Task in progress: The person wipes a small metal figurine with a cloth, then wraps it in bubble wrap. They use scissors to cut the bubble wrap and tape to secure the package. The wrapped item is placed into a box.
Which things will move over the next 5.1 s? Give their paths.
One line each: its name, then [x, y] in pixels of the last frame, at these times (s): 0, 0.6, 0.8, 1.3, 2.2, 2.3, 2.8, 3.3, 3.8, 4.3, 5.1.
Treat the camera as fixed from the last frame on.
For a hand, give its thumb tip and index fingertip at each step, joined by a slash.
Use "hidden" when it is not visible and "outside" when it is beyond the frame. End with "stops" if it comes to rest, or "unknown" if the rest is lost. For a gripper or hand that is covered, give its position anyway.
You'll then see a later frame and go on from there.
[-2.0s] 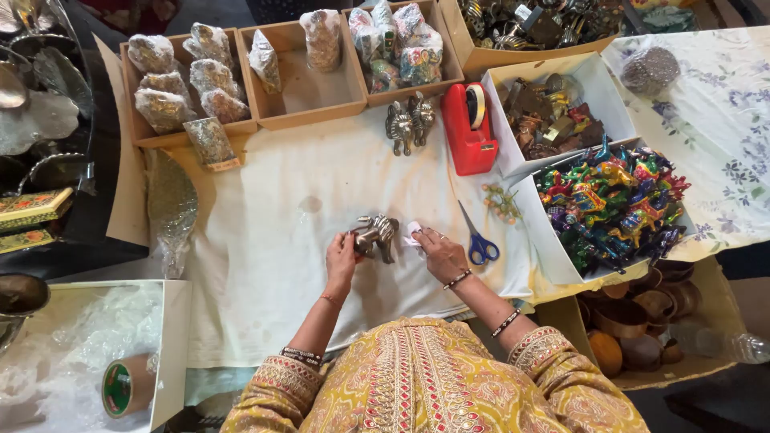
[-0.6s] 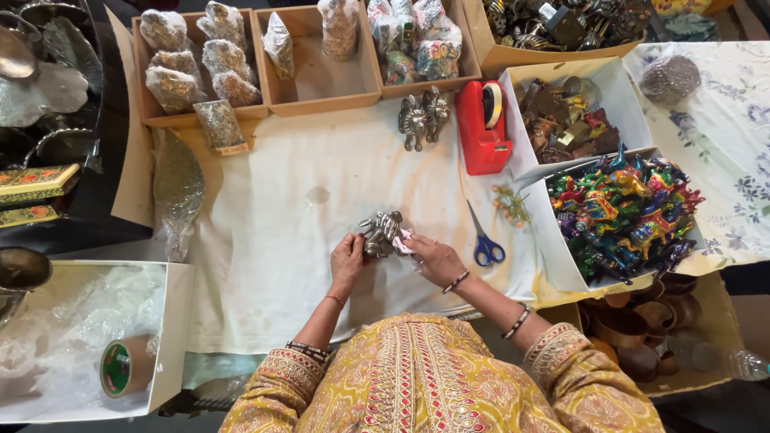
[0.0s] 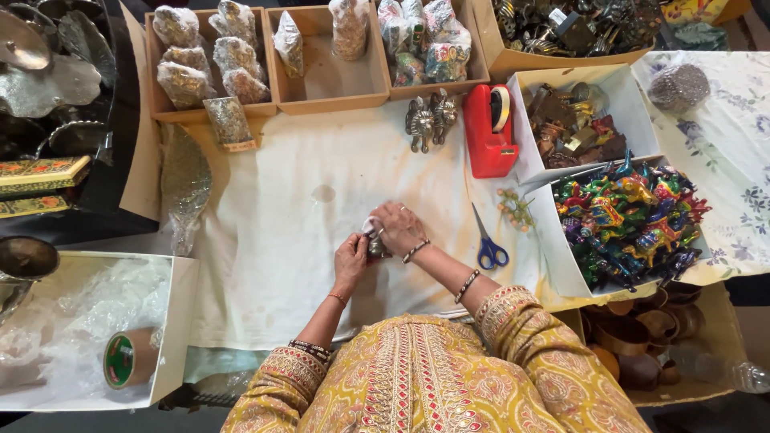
small metal elephant figurine: [377, 244] [377, 241] [383, 235] [376, 240] [379, 237] [381, 236] [378, 236] [384, 238] [386, 240] [388, 237] [382, 216]
pale pink wiping cloth: [371, 225] [385, 232] [391, 241] [379, 236] [393, 229] [394, 237] [386, 237] [388, 214] [408, 226] [427, 239] [428, 240]
left hand: [366, 235]/[370, 241] [366, 234]/[369, 239] [367, 234]/[371, 241] [366, 234]/[371, 241] [367, 235]/[369, 238] [367, 235]/[371, 240] [367, 235]/[371, 241] [366, 234]/[369, 240] [367, 234]/[371, 240] [365, 235]/[372, 239] [360, 225]/[361, 219]
right hand: [374, 220]/[373, 216] [395, 249]/[387, 225] [402, 257]/[392, 242] [376, 234]/[379, 220] [396, 250]/[385, 229] [398, 260]/[387, 236] [390, 254]/[384, 236] [392, 207]/[390, 204] [407, 244]/[404, 224] [439, 258]/[430, 239] [435, 258]/[428, 238]

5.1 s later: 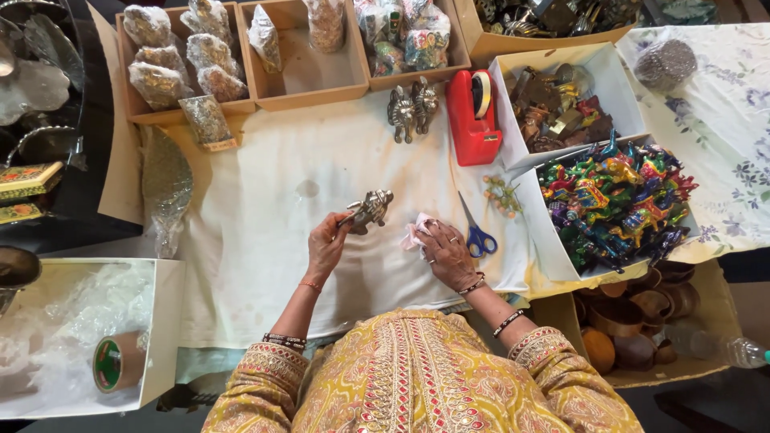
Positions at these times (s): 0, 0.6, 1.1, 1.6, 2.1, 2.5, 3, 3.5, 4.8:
small metal elephant figurine: [371, 210] [362, 223] [363, 223] [356, 227] [363, 220] [365, 221] [377, 228] [382, 223] [358, 204]
pale pink wiping cloth: [417, 232] [416, 233] [415, 232] [353, 210] [378, 217] [429, 236] stops
left hand: [349, 221]/[350, 215] [339, 235]/[338, 225] [370, 234]/[357, 210] [367, 234]/[353, 215] [370, 234]/[356, 210] [378, 234]/[355, 208] [378, 245]/[381, 215] [398, 236]/[378, 209] [360, 259]/[341, 228]
right hand: [426, 250]/[418, 230] [426, 251]/[418, 232] [425, 249]/[416, 232] [359, 210]/[360, 205] [384, 217]/[385, 217] [433, 227]/[436, 233] [444, 234]/[448, 238] stops

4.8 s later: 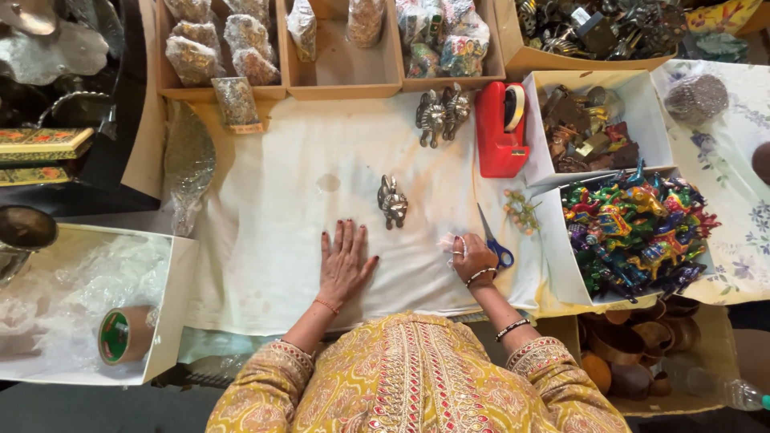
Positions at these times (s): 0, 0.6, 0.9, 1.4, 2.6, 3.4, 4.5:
pale pink wiping cloth: [449, 243] [450, 245] [445, 246] [436, 223] [422, 227] [443, 231] [443, 231]
left hand: [375, 257]/[360, 224] [376, 257]/[362, 226] [373, 260]/[358, 235] [388, 309]/[371, 285] [340, 355]/[330, 347] [310, 342]/[297, 336] [270, 353]/[268, 353]
right hand: [458, 239]/[462, 244] [458, 237]/[463, 242] [451, 236]/[455, 239] [439, 217]/[445, 202] [430, 240]/[424, 218] [467, 225]/[467, 210] [341, 302]/[322, 275]

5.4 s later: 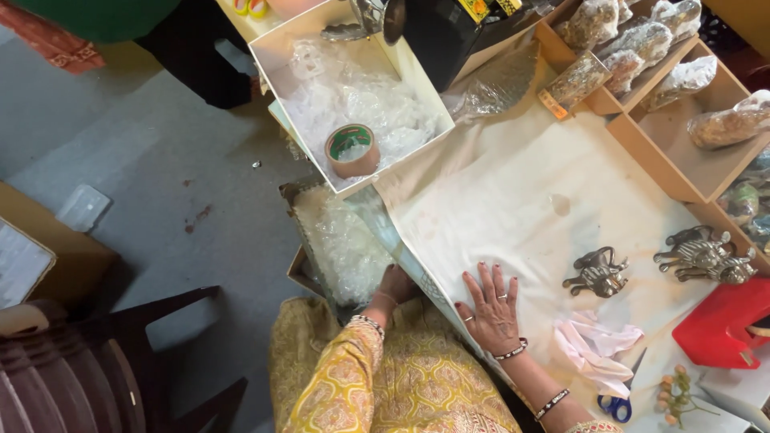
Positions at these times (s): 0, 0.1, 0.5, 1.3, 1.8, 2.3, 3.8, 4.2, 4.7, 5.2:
clear bubble wrap sheet: hidden hidden hidden hidden hidden hidden hidden hidden [360, 263] [345, 261]
left hand: [421, 283]/[420, 274] [422, 289]/[421, 268] [389, 290]/[383, 277] [356, 261]/[353, 253] [379, 293]/[372, 273] [400, 311]/[403, 302] [386, 283]/[377, 266] [379, 221]/[378, 211] [358, 264]/[342, 255] [355, 289]/[346, 283]
right hand: [456, 304]/[467, 272] [455, 304]/[466, 271] [455, 305]/[466, 273] [455, 308]/[465, 277] [453, 309]/[462, 279] [404, 327]/[398, 295] [445, 307]/[446, 270] [446, 309]/[446, 273] [444, 308]/[445, 271] [433, 298]/[436, 266]

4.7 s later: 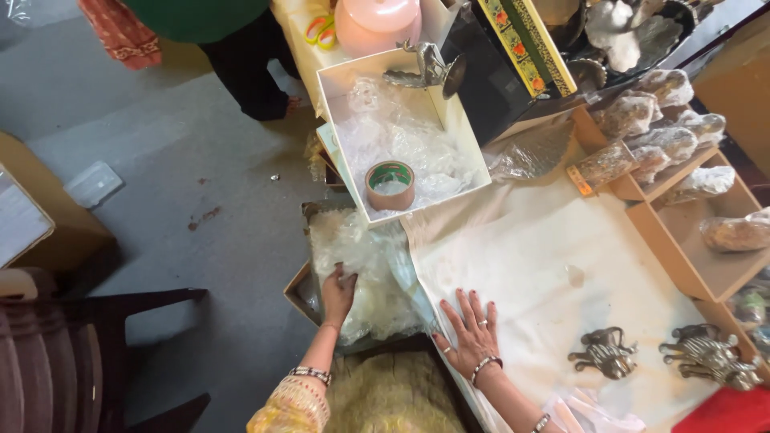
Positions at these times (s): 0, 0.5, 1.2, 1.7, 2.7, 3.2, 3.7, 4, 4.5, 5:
clear bubble wrap sheet: [359, 274] [344, 269] [347, 264] [351, 262] [384, 290] [430, 308] [462, 311] [460, 304] [435, 340] [431, 330]
left hand: [356, 275]/[343, 263] [348, 299]/[341, 291] [358, 310]/[354, 303] [348, 284]/[350, 281] [366, 276]/[365, 251] [359, 274]/[351, 264] [371, 281]/[376, 259] [396, 273]/[403, 252] [440, 287]/[454, 292] [456, 309]/[470, 302]
right hand: [436, 336]/[445, 301] [426, 324]/[436, 293] [376, 287]/[374, 281] [382, 292]/[377, 286] [424, 313]/[407, 307] [563, 397]/[531, 383] [600, 378]/[578, 363] [571, 364]/[559, 367] [536, 369]/[527, 362] [488, 365]/[523, 345]

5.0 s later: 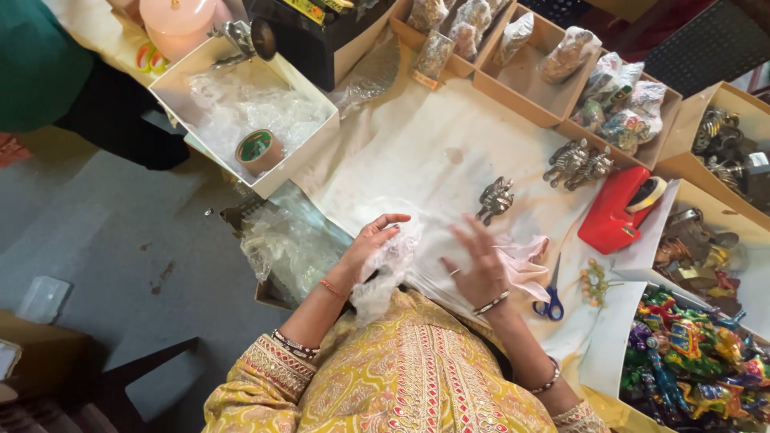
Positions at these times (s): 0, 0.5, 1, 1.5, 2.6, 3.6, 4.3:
clear bubble wrap sheet: [391, 259] [423, 239] [416, 252] [417, 251] [391, 272] [441, 250] [444, 254]
left hand: [400, 231]/[410, 220] [395, 222]/[399, 218] [398, 240]/[396, 227] [413, 253]/[412, 256] [417, 269]/[416, 266] [303, 234]/[289, 232] [319, 237]/[311, 224]
right hand: [443, 257]/[456, 225] [458, 241]/[450, 241] [465, 254]/[456, 244] [454, 254]/[445, 241] [416, 274]/[409, 265] [474, 256]/[477, 252] [477, 259]/[481, 253]

